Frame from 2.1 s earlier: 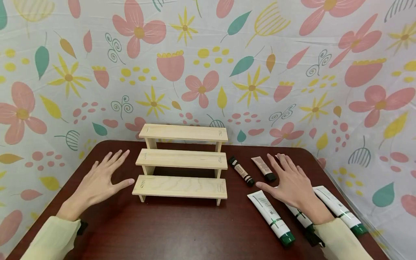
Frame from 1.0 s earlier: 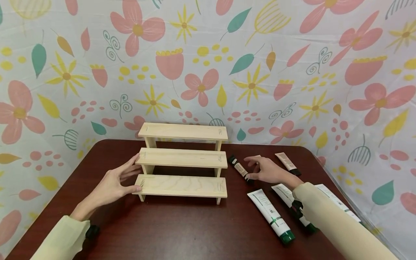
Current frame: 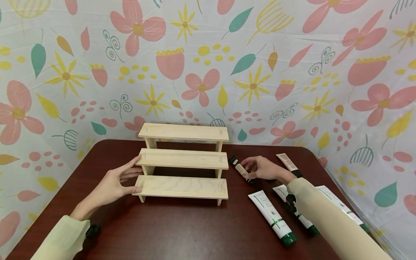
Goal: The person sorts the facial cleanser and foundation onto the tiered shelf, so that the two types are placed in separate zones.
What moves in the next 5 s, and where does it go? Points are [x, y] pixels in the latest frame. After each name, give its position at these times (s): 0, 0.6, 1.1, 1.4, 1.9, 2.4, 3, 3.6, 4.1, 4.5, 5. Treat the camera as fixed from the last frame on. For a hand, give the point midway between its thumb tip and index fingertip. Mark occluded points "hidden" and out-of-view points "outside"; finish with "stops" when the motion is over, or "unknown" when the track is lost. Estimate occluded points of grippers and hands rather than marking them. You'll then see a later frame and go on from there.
black and beige foundation tube: [241, 170] [243, 171] [242, 172] [242, 171] [242, 169] [245, 160] [248, 140] [231, 124] [204, 119] [189, 114] [172, 112]
right hand: [250, 170] [251, 173] [251, 174] [252, 174] [251, 172] [255, 164] [258, 147] [240, 131] [212, 126] [198, 121] [180, 118]

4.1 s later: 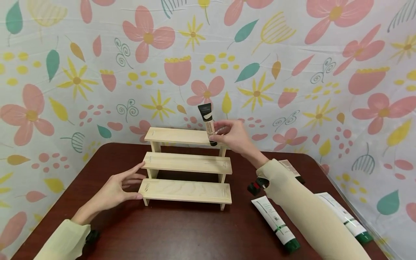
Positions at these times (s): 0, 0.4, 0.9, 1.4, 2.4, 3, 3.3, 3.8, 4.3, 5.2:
black and beige foundation tube: [209, 124] [195, 120] [178, 117] [168, 116] [164, 117] stops
right hand: [217, 132] [203, 126] [185, 123] [174, 122] [170, 124] [178, 124] [194, 128] [223, 140] [254, 148] [276, 172]

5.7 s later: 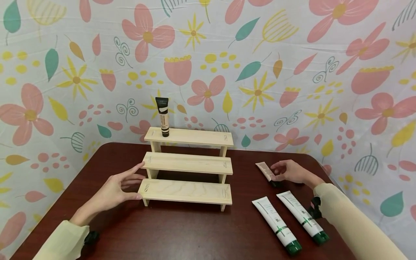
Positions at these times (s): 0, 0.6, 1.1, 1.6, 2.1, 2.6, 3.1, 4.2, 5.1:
beige foundation tube with black cap: [267, 173] [265, 174] [263, 174] [263, 174] [262, 173] [263, 172] [261, 168] [258, 150] [234, 136]
right hand: [278, 173] [275, 175] [274, 176] [273, 177] [272, 175] [273, 172] [271, 169] [267, 153] [242, 137]

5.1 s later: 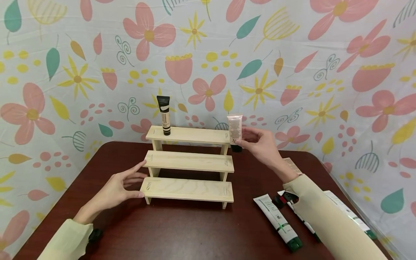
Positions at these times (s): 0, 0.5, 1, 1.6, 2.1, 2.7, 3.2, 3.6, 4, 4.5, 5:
beige foundation tube with black cap: [235, 134] [215, 128] [200, 121] [190, 119] stops
right hand: [244, 135] [223, 130] [208, 123] [198, 121] [197, 122] [198, 122] [198, 122] [200, 123] [210, 127] [242, 138] [276, 143]

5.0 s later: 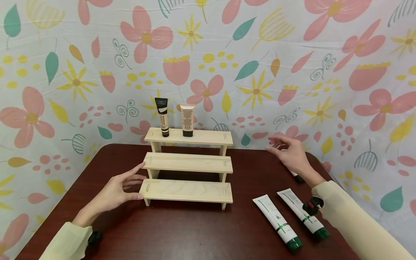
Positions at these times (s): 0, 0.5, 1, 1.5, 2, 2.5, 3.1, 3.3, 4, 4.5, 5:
beige foundation tube with black cap: [296, 174] [296, 174] [296, 174] [296, 174] [291, 168] [287, 169] [284, 170] [284, 172] [283, 173] [283, 173] [280, 173]
right hand: [275, 143] [292, 156] [301, 164] [302, 168] [300, 168] [297, 171] [294, 173] [293, 173] [292, 174] [292, 176] [289, 174]

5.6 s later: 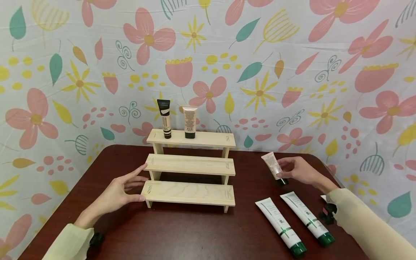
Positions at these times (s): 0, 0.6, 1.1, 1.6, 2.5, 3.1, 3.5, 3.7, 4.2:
beige foundation tube with black cap: [275, 168] [265, 163] [255, 156] [246, 136] [220, 125] [213, 124] stops
right hand: [283, 169] [274, 164] [263, 157] [254, 138] [229, 125] [222, 124] stops

